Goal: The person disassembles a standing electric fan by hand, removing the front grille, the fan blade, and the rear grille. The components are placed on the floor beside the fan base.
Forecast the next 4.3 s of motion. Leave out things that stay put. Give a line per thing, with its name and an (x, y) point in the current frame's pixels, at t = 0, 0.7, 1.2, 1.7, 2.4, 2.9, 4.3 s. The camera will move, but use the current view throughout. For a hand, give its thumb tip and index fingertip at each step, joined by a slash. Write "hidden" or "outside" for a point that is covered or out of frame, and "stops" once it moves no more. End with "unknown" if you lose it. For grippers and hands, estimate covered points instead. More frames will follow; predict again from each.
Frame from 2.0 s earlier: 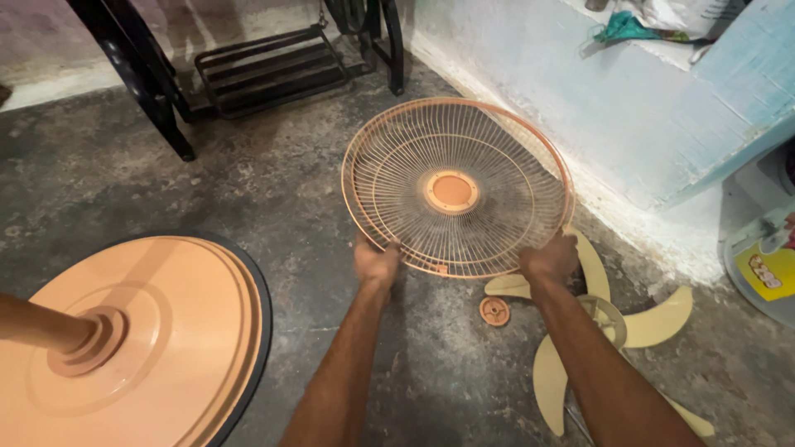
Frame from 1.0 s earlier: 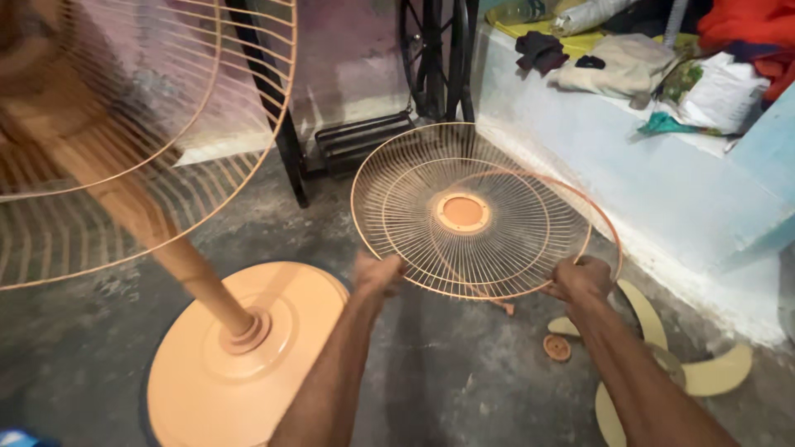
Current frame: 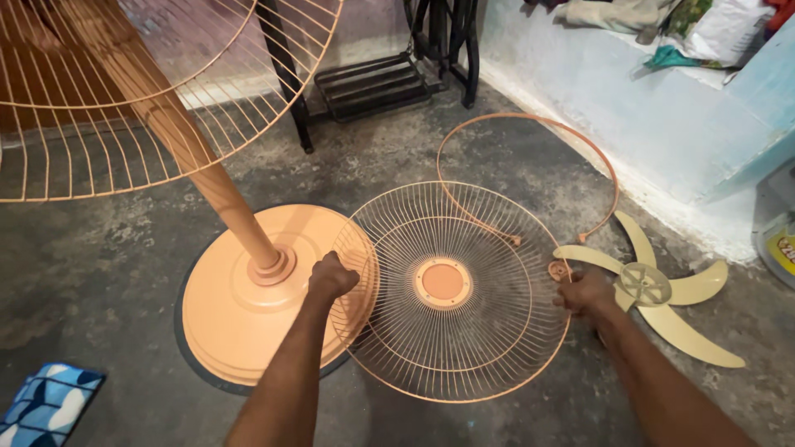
orange wire fan grille with solid round center: (442, 282) (447, 291) (446, 290) (443, 287) (443, 342) (457, 359) (470, 359)
yellow-handled screwdriver: hidden (684, 413) (684, 413) (684, 413) (684, 413) (684, 413) (699, 398)
left hand: (353, 274)/(336, 261) (397, 265)/(377, 227) (415, 275)/(397, 233) (418, 313)/(401, 270) (418, 425)/(400, 362) (420, 420)/(406, 373) (661, 381)/(653, 342)
right hand: (559, 288)/(559, 286) (516, 291)/(539, 265) (450, 285)/(475, 245) (449, 317)/(468, 265) (489, 412)/(475, 325) (489, 406)/(474, 331) (704, 373)/(699, 361)

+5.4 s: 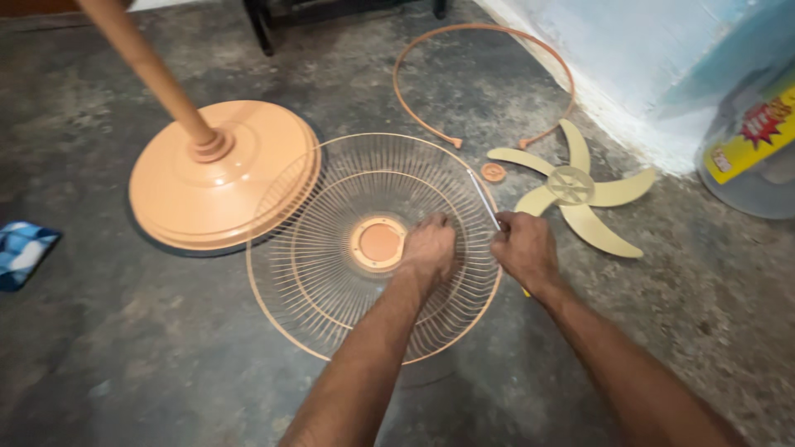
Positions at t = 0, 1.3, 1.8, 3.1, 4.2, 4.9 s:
yellow-handled screwdriver: (503, 233) (403, 238) (394, 229) (389, 231) (399, 270) (389, 251)
left hand: (451, 250)/(449, 229) (365, 220)/(378, 226) (362, 217)/(374, 221) (327, 246)/(322, 242) (341, 263)/(327, 263) (328, 207)/(304, 177)
right hand: (501, 233)/(496, 219) (363, 242)/(366, 234) (365, 242)/(364, 230) (376, 252)/(375, 233) (374, 273)/(371, 265) (364, 270)/(362, 252)

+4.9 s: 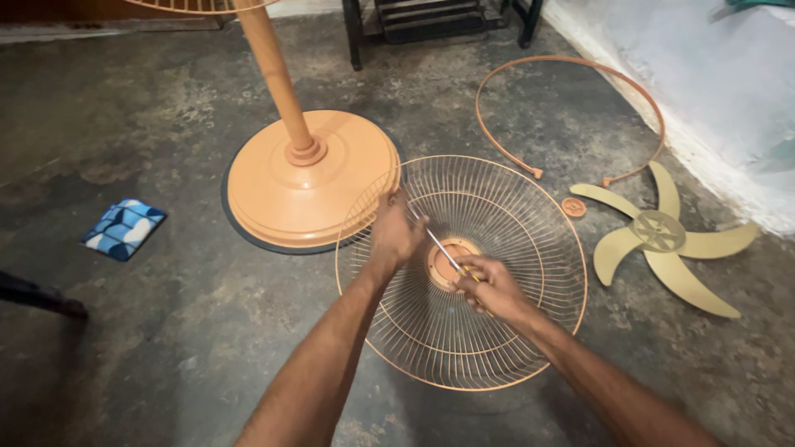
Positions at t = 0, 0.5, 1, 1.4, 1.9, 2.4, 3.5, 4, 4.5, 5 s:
yellow-handled screwdriver: (452, 261) (448, 282) (448, 283) (452, 285) (448, 282) (453, 269) (480, 238) (488, 223) (485, 261) (498, 253)
left hand: (429, 215)/(409, 183) (412, 215)/(420, 216) (413, 221)/(422, 224) (417, 225)/(426, 229) (423, 234)/(433, 239) (422, 228)/(429, 228) (411, 233)/(423, 235) (422, 236)/(429, 244) (410, 246)/(422, 250) (435, 286)/(423, 251)
right hand: (456, 280)/(452, 261) (441, 278)/(440, 268) (449, 280)/(438, 287) (449, 282)/(448, 283) (453, 280)/(445, 292) (461, 271)/(452, 281) (509, 230)/(499, 234) (508, 204)/(507, 208) (501, 263)/(498, 258) (515, 252)/(511, 254)

